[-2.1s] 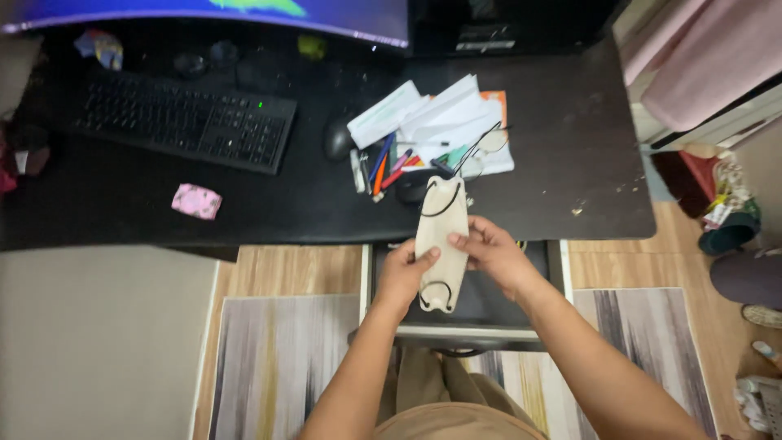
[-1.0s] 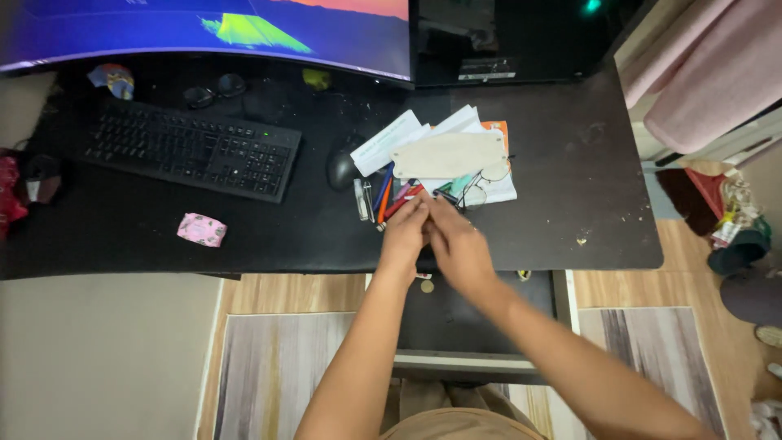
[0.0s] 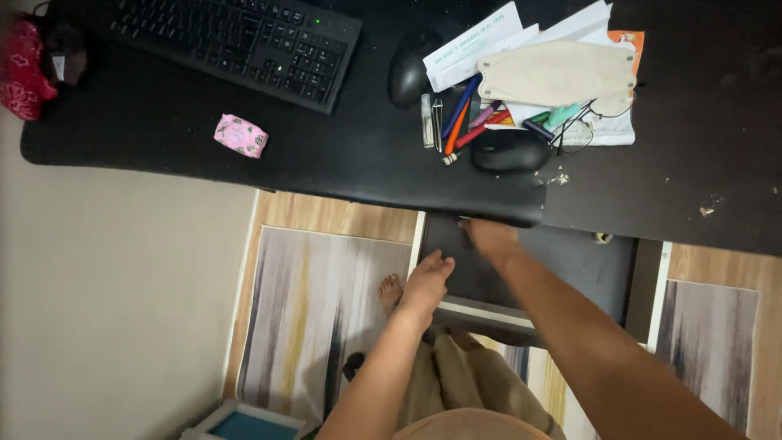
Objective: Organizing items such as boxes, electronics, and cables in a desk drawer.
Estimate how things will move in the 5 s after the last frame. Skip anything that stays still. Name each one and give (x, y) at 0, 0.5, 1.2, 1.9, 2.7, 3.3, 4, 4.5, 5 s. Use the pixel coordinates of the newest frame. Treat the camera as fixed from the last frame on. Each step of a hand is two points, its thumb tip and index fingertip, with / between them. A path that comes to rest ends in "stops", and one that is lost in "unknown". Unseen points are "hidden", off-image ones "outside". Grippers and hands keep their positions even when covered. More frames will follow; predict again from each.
small white remote with colored buttons: hidden (455, 238) (405, 248) (473, 214) (452, 136) (460, 93) (455, 87) stops
thin brown stick: hidden hidden hidden (500, 252) (468, 126) (485, 85) (493, 84) stops
small yellow tape roll: (601, 237) (601, 237) (601, 237) (601, 237) (601, 237) (601, 237) (601, 237) (584, 231) hidden
left hand: (450, 260)/(441, 252) (456, 245)/(457, 243) (400, 258)/(397, 252) (477, 229)/(480, 223) (462, 153)/(458, 137) (470, 109)/(447, 85) (519, 271)/(523, 263) (469, 288)/(474, 281) (458, 277)/(459, 276)
right hand: (459, 229)/(467, 207) (454, 229)/(452, 234) (426, 227)/(426, 229) (520, 249)/(506, 239) (497, 153)/(492, 133) (522, 101)/(520, 86) (554, 285)/(554, 269) (574, 277)/(583, 245) (502, 306)/(483, 283)

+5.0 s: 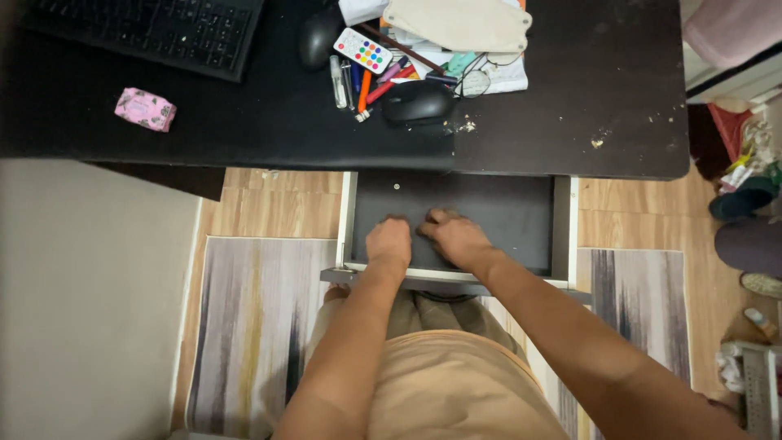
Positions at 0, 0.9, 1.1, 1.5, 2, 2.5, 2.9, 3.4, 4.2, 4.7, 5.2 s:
gold coin: (413, 228) (415, 223) (411, 204) (388, 108) (389, 98) (391, 88) (393, 80) stops
small yellow tape roll: hidden hidden hidden (405, 107) (389, 83) (393, 104) stops
shallow dark desk drawer: (458, 235) (458, 235) (458, 235) (458, 235) (458, 235) (458, 235) (458, 235) (458, 235) (485, 220) (482, 218) (471, 183)
left hand: (399, 231)/(401, 231) (418, 223)/(413, 222) (413, 204)/(411, 201) (384, 106)/(387, 100) (373, 82)/(374, 54) (446, 162)/(449, 155) (438, 188)/(431, 166) (402, 193)/(398, 170) (418, 274)/(439, 256) (423, 266)/(441, 252) (415, 176)/(433, 135)
right hand: (436, 246)/(417, 226) (446, 239)/(445, 228) (424, 216)/(421, 209) (396, 89)/(394, 79) (404, 46)/(405, 39) (465, 142)/(460, 141) (492, 180)/(505, 158) (427, 166)/(432, 157) (489, 291)/(482, 255) (506, 271)/(507, 255) (502, 189)/(535, 139)

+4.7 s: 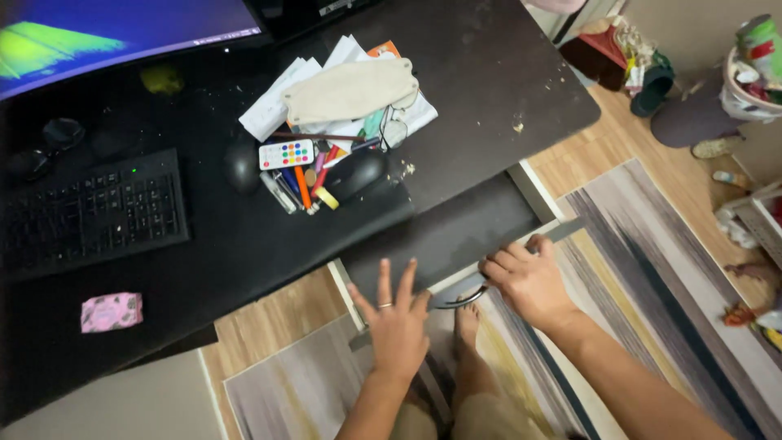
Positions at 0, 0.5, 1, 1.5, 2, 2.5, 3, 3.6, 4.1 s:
shallow dark desk drawer: (446, 244) (418, 223) (413, 248) stops
deep dark desk drawer: hidden hidden (410, 233) (410, 233) (410, 233) (410, 222) (421, 263) (430, 282) (433, 303)
mint green pencil case: hidden hidden hidden hidden hidden hidden (425, 292) (425, 292) (440, 277)
left hand: (419, 317)/(428, 296) (368, 241)/(362, 201) (360, 233)/(366, 219) (375, 249)/(364, 229) (373, 252)/(362, 238) (380, 262)/(370, 246) (400, 272)/(392, 276) (411, 291)/(404, 304) (422, 280)/(401, 262)
right hand: (493, 281)/(485, 267) (448, 211)/(449, 158) (451, 194)/(443, 180) (440, 218)/(439, 194) (439, 229)/(442, 205) (409, 243)/(398, 223) (422, 292)/(436, 288) (441, 299)/(450, 290) (448, 242)/(457, 210)

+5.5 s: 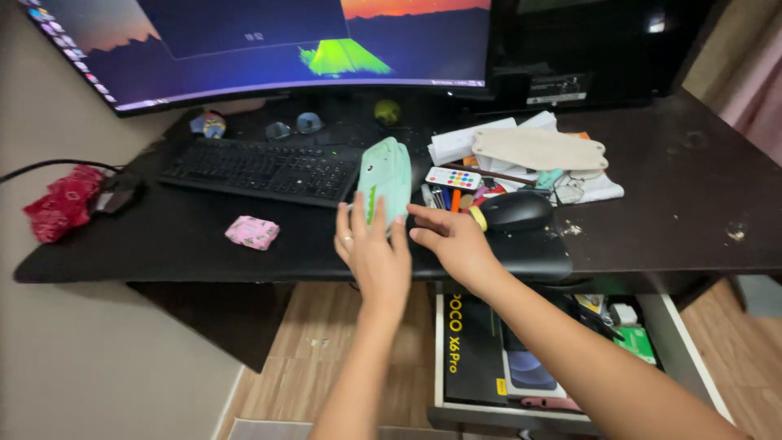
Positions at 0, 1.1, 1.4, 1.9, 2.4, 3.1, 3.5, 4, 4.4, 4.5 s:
black POCO box lid: (474, 348) (467, 323) (467, 327) (465, 332) (469, 327) (501, 355) (507, 376) (571, 293) (593, 265) (598, 262)
yellow POCO box base: hidden hidden hidden hidden hidden hidden (494, 416) (496, 302) (537, 292) (543, 291)
left hand: (398, 220)/(380, 198) (477, 334)/(456, 315) (468, 318)/(459, 307) (458, 338)/(444, 329) (449, 329)/(429, 323) (462, 355)/(486, 349) (464, 389)/(449, 365) (488, 319)/(532, 268) (510, 277)/(549, 241) (516, 271)/(551, 236)
right hand: (415, 234)/(411, 208) (482, 353)/(490, 332) (473, 354)/(481, 314) (483, 396)/(469, 338) (491, 331)/(486, 311) (489, 351)/(531, 341) (571, 400)/(559, 365) (638, 361)/(643, 298) (676, 324)/(662, 257) (680, 318)/(661, 250)

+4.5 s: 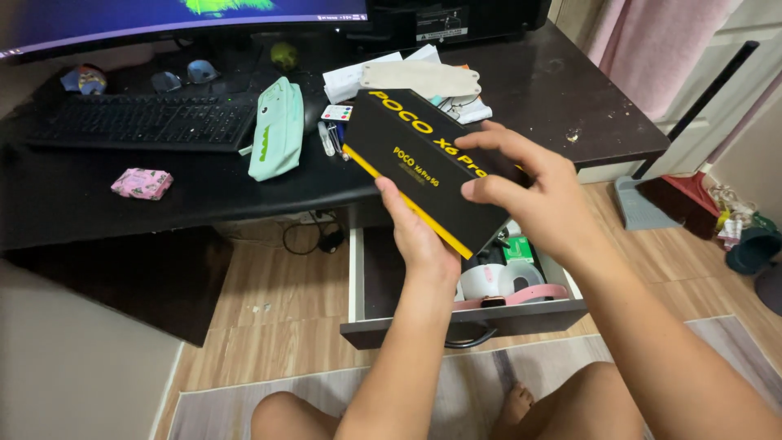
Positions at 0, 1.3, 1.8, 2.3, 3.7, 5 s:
black POCO box lid: (433, 166) (497, 105) (478, 99) (578, 54) (530, 60) (530, 60)
yellow POCO box base: (408, 204) (445, 166) (439, 138) hidden hidden hidden
white iPhone box: (436, 282) (436, 282) (436, 282) (436, 282) (436, 282) (399, 250)
left hand: (379, 186)/(415, 157) (390, 158)/(429, 146) (419, 111)/(461, 101) (565, 97)/(545, 82) (440, 244)/(439, 238) (351, 227)/(361, 223)
right hand: (474, 194)/(464, 144) (547, 96)/(519, 86) (505, 151)/(497, 96) (578, 98)/(592, 50) (470, 242)/(461, 236) (452, 236)/(442, 243)

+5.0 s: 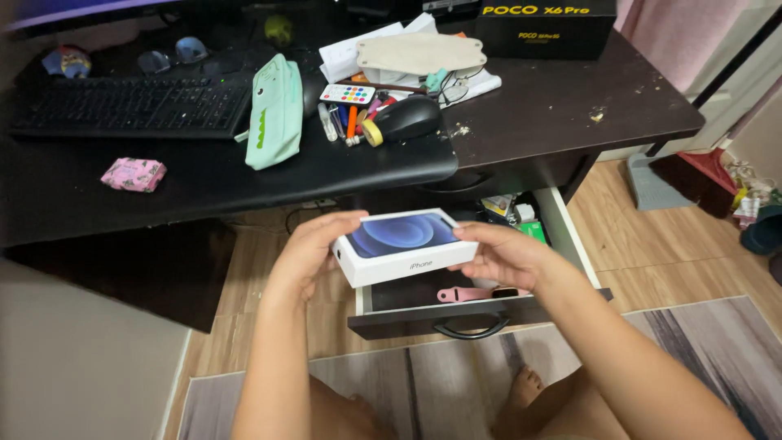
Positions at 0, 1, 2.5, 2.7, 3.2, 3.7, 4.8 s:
white iPhone box: (404, 244) outside (544, 2) stops
black fabric pouch: hidden hidden (440, 233) (430, 241) (428, 275) (463, 146) (428, 57)
left hand: (354, 221)/(364, 217) (542, 60)/(532, 8) (439, 240)/(413, 241) (422, 240)/(411, 238) (397, 267)/(406, 259) (380, 173)/(391, 148) (480, 106)/(481, 80)
right hand: (460, 229)/(449, 236) outside (455, 249)/(465, 230) (455, 240)/(465, 235) (442, 242)/(431, 247) (527, 121)/(501, 123) (485, 87)/(478, 113)

